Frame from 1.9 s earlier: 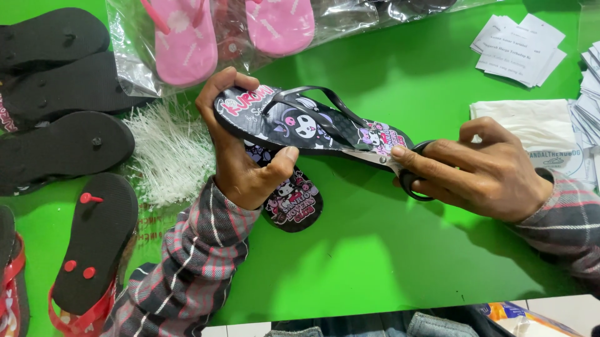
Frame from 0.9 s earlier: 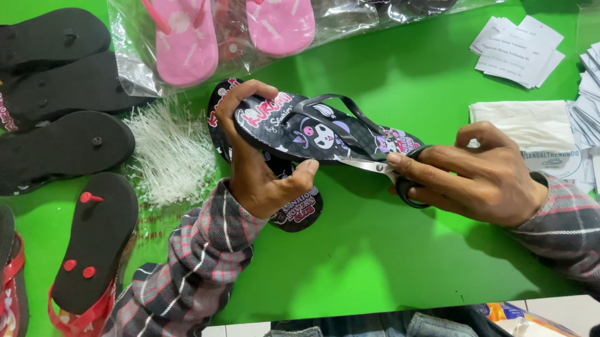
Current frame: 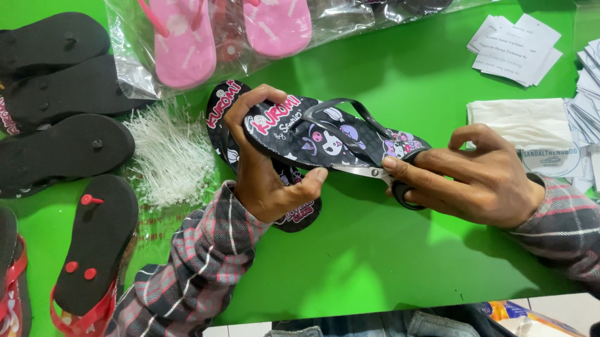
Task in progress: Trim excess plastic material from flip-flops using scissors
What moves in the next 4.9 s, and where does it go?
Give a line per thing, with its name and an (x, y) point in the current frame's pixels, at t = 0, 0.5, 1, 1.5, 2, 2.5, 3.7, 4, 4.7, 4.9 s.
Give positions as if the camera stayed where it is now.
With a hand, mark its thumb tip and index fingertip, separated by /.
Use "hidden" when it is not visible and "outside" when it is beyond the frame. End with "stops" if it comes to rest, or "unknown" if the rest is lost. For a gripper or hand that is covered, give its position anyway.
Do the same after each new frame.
black Kuromi-print flip-flop: (336, 139) (339, 142) (287, 123) (287, 122) (286, 121) (287, 122) (291, 123) (294, 124) (298, 126) (300, 127)
black-handled scissors: (385, 174) (386, 176) (410, 163) (405, 162) (405, 161) (399, 159) (392, 158) (391, 160) stops
left hand: (317, 169)/(268, 100) (327, 171)/(271, 100) (265, 144)/(199, 83) (264, 143)/(207, 92) (260, 144)/(207, 91) (261, 142)/(208, 90) (267, 144)/(213, 90) (270, 146)/(220, 91) (274, 150)/(228, 94) (275, 152)/(231, 94)
right hand: (409, 188)/(392, 158) (408, 191)/(392, 161) (419, 181)/(417, 148) (422, 177)/(411, 147) (423, 177)/(409, 149) (418, 172)/(404, 145) (411, 175)/(397, 143) stops

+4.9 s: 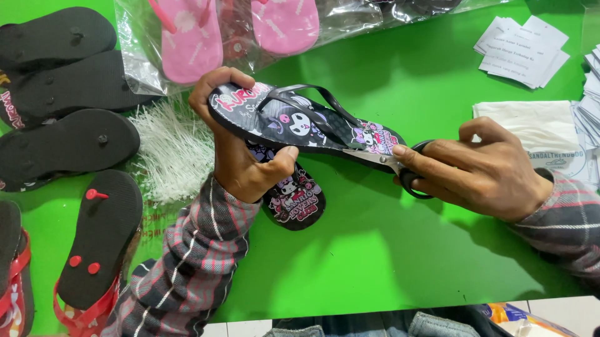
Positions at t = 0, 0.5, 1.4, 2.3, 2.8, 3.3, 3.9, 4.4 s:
black Kuromi-print flip-flop: (306, 125) (311, 129) (308, 126) (301, 135) stops
black-handled scissors: (394, 162) (392, 166) (413, 153) (403, 170) (400, 169) stops
left hand: (280, 150)/(238, 92) (285, 151)/(239, 91) (285, 144)/(225, 83) (279, 155)/(222, 98) (275, 154)/(220, 97) (273, 155)/(220, 94) (273, 155)/(223, 94) (275, 155)/(228, 95)
right hand: (412, 176)/(399, 147) (411, 183)/(398, 153) (418, 171)/(418, 136) (415, 189)/(409, 154) stops

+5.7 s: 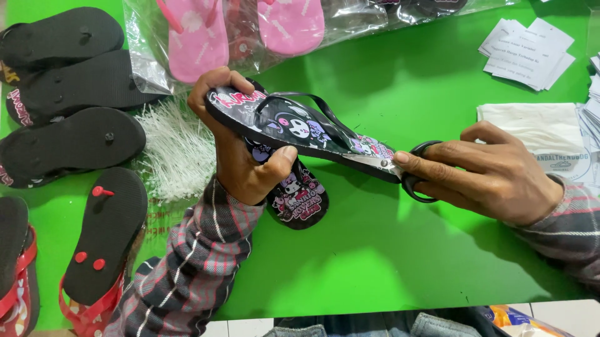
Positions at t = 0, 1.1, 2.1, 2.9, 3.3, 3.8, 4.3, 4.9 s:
black Kuromi-print flip-flop: (304, 132) (305, 132) (307, 132) (310, 132) (311, 132) (315, 131) (335, 146) (377, 167)
black-handled scissors: (395, 166) (391, 167) (389, 166) (388, 167) (389, 167) (390, 166) (407, 158) (427, 181)
left hand: (282, 148)/(233, 87) (281, 148)/(235, 90) (285, 148)/(235, 88) (288, 149)/(239, 91) (290, 149)/(240, 91) (296, 150)/(243, 92) (291, 189)/(284, 188) (413, 267)/(423, 248)
right hand: (418, 184)/(400, 156) (413, 184)/(396, 156) (414, 187)/(396, 159) (409, 188)/(393, 161) (412, 187)/(394, 160) (413, 185)/(398, 158) (426, 198)/(411, 151) (421, 189)/(406, 157)

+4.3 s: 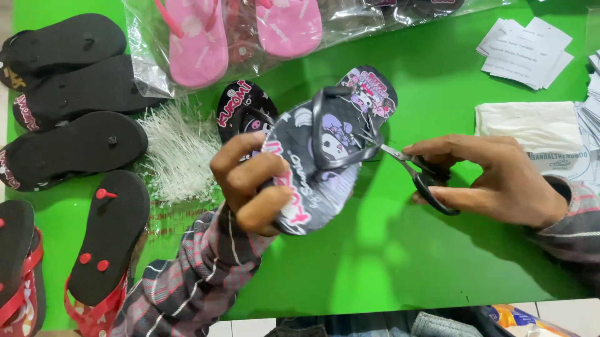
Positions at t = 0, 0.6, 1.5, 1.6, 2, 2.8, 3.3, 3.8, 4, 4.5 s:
black Kuromi-print flip-flop: (330, 148) (374, 168) (320, 174) (322, 178) (326, 176) (324, 171) (323, 167) (333, 184) (328, 171) (294, 136)
black-handled scissors: (405, 159) (425, 182) (414, 184) (413, 185) (412, 178) (411, 174) (409, 172) (436, 144) (422, 155) (419, 151)
left hand: (288, 190)/(281, 190) (409, 267)/(420, 249) (300, 181)/(289, 158) (296, 180)/(292, 161) (306, 184)/(298, 164) (306, 180)/(295, 162) (304, 178)/(292, 160) (299, 192)/(306, 173) (303, 179)/(296, 160) (258, 141)/(220, 97)
right hand: (423, 198)/(409, 152) (419, 190)/(404, 158) (435, 209)/(429, 170) (435, 210)/(429, 171) (432, 192)/(426, 164) (431, 186)/(423, 154) (433, 185)/(424, 160) (446, 179)/(446, 143) (438, 192)/(438, 147) (434, 177)/(432, 138)

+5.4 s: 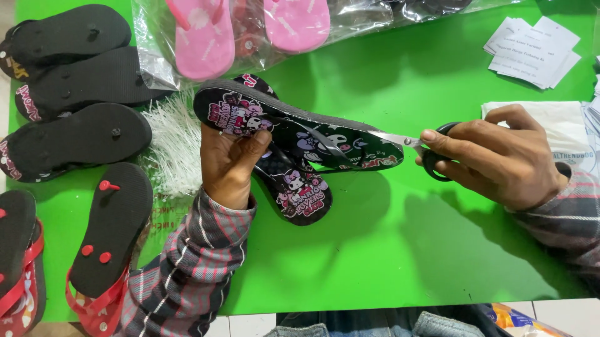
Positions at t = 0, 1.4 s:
black Kuromi-print flip-flop: (302, 132) (315, 154)
black-handled scissors: (417, 144) (404, 190)
left hand: (266, 135)/(231, 91) (284, 151)/(226, 107)
right hand: (436, 159)/(430, 134) (417, 200)/(400, 173)

